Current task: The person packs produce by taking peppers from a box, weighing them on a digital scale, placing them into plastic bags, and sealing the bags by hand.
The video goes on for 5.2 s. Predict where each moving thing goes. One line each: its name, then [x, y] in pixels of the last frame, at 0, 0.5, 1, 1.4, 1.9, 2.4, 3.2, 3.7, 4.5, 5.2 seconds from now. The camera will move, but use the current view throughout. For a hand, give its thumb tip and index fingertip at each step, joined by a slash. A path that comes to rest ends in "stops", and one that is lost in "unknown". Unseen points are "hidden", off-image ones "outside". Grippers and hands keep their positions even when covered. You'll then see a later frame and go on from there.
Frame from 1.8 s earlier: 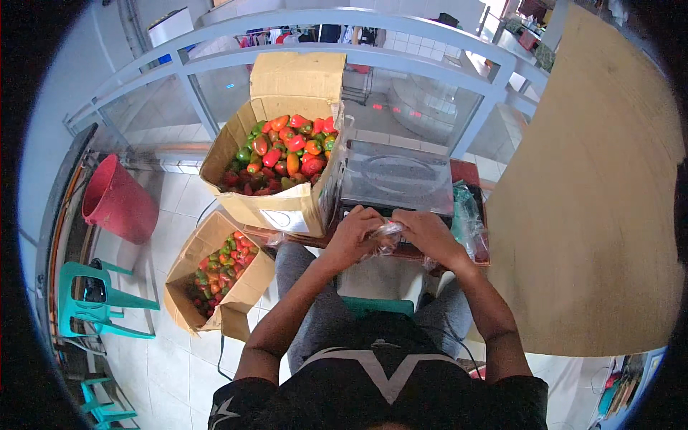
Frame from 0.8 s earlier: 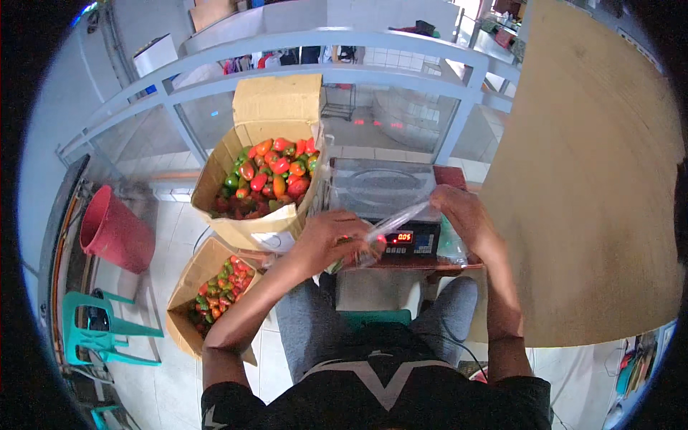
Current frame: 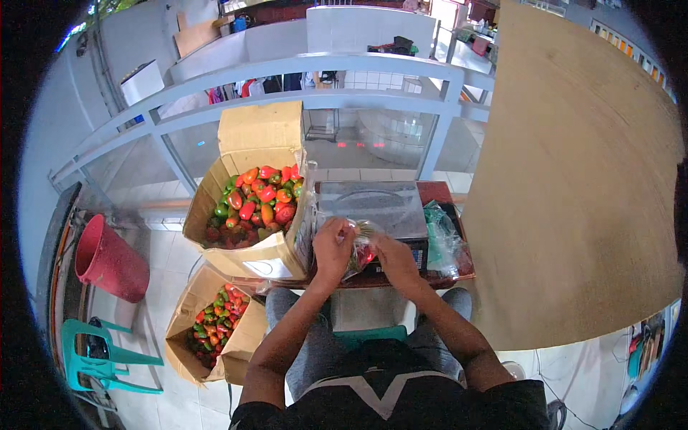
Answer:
clear plastic bag of peppers: [361, 247] [384, 278] [414, 251] [383, 243] [387, 265] [412, 234] [392, 250] [395, 265] [382, 239] [385, 237]
left hand: [355, 229]/[346, 231] [374, 262]/[370, 253] [397, 221]/[390, 215] [370, 222]/[363, 222] [383, 250]/[376, 246] [393, 211]/[386, 213] [391, 232]/[382, 229] [391, 242]/[383, 236] [375, 221]/[368, 217] [381, 233]/[376, 220]
right hand: [373, 247]/[372, 240] [386, 237]/[383, 234] [384, 236]/[372, 236] [374, 238]/[370, 249] [396, 239]/[395, 235] [388, 222]/[378, 228] [402, 236]/[406, 231] [399, 230]/[400, 231] [381, 215]/[386, 212] [388, 222]/[394, 217]

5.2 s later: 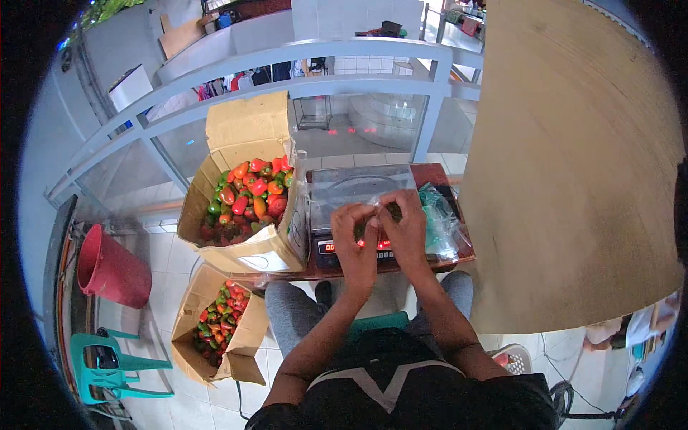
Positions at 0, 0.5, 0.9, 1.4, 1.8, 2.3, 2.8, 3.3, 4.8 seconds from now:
clear plastic bag of peppers: [378, 224] [383, 235] [386, 241] [384, 241] [383, 246] [373, 262] [382, 252] [378, 256] [372, 306]
left hand: [374, 219]/[368, 207] [376, 219]/[370, 212] [374, 216]/[369, 211] [379, 220]/[376, 212] [372, 221]/[371, 216] [376, 240]/[376, 230] [380, 243]/[378, 230] [375, 249]/[375, 238] [385, 279]/[393, 281]
right hand: [381, 208]/[386, 203] [382, 217]/[388, 213] [385, 219]/[390, 214] [386, 211]/[391, 208] [383, 215]/[384, 212] [377, 236]/[380, 230] [385, 232]/[388, 232] [388, 230]/[392, 235] [401, 276]/[401, 282]

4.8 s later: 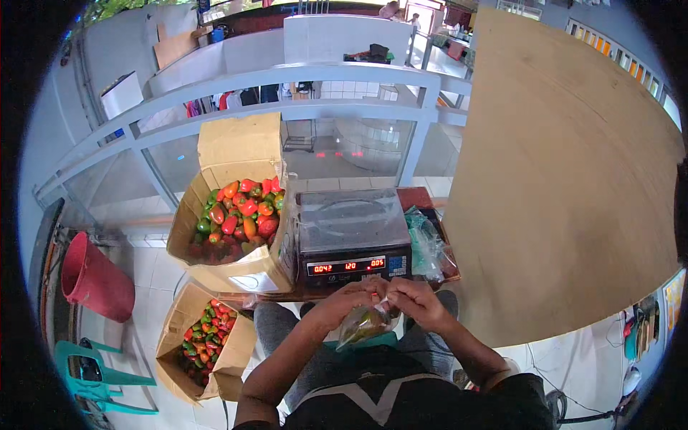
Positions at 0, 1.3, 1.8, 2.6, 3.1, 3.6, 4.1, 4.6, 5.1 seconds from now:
clear plastic bag of peppers: [365, 324] [391, 318] [420, 315] [506, 378] [503, 402] hidden hidden hidden hidden
empty clear plastic bag: hidden hidden hidden [436, 244] [436, 244] [436, 244] [433, 243] [447, 228] [423, 226]
left hand: [378, 298]/[385, 300] [398, 294]/[397, 289] [430, 276]/[426, 273] [376, 272]/[376, 274] [370, 274]/[371, 275] [308, 289]/[306, 289] [287, 304]/[284, 305] [290, 304]/[287, 304] [342, 296]/[361, 303]
right hand: [392, 294]/[393, 300] [411, 302]/[405, 277] [434, 343]/[405, 304] [519, 375]/[510, 371] [495, 391]/[493, 389] [452, 316]/[451, 312] [448, 264]/[451, 258] [455, 199]/[458, 197] [424, 181]/[423, 183]

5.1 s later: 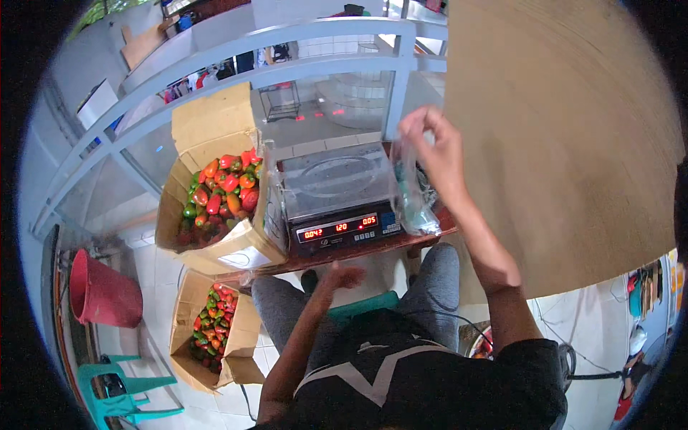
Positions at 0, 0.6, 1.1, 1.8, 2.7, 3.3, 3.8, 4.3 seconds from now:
empty clear plastic bag: [409, 177] [318, 249] [324, 206] [318, 210] [331, 233] [357, 240] [349, 236] [334, 233]
left hand: [337, 260]/[359, 266] [315, 219]/[312, 198] [330, 237]/[333, 223] [321, 235]/[321, 210] [290, 266]/[274, 246] [338, 217]/[340, 214] [336, 212]/[334, 220] [310, 204]/[315, 207]
right hand: [408, 129]/[407, 131] [348, 318]/[347, 311] [370, 199]/[366, 186] [334, 257]/[324, 224] [394, 183]/[396, 189] [362, 207]/[369, 215] [358, 213]/[365, 219] [371, 202]/[375, 204]

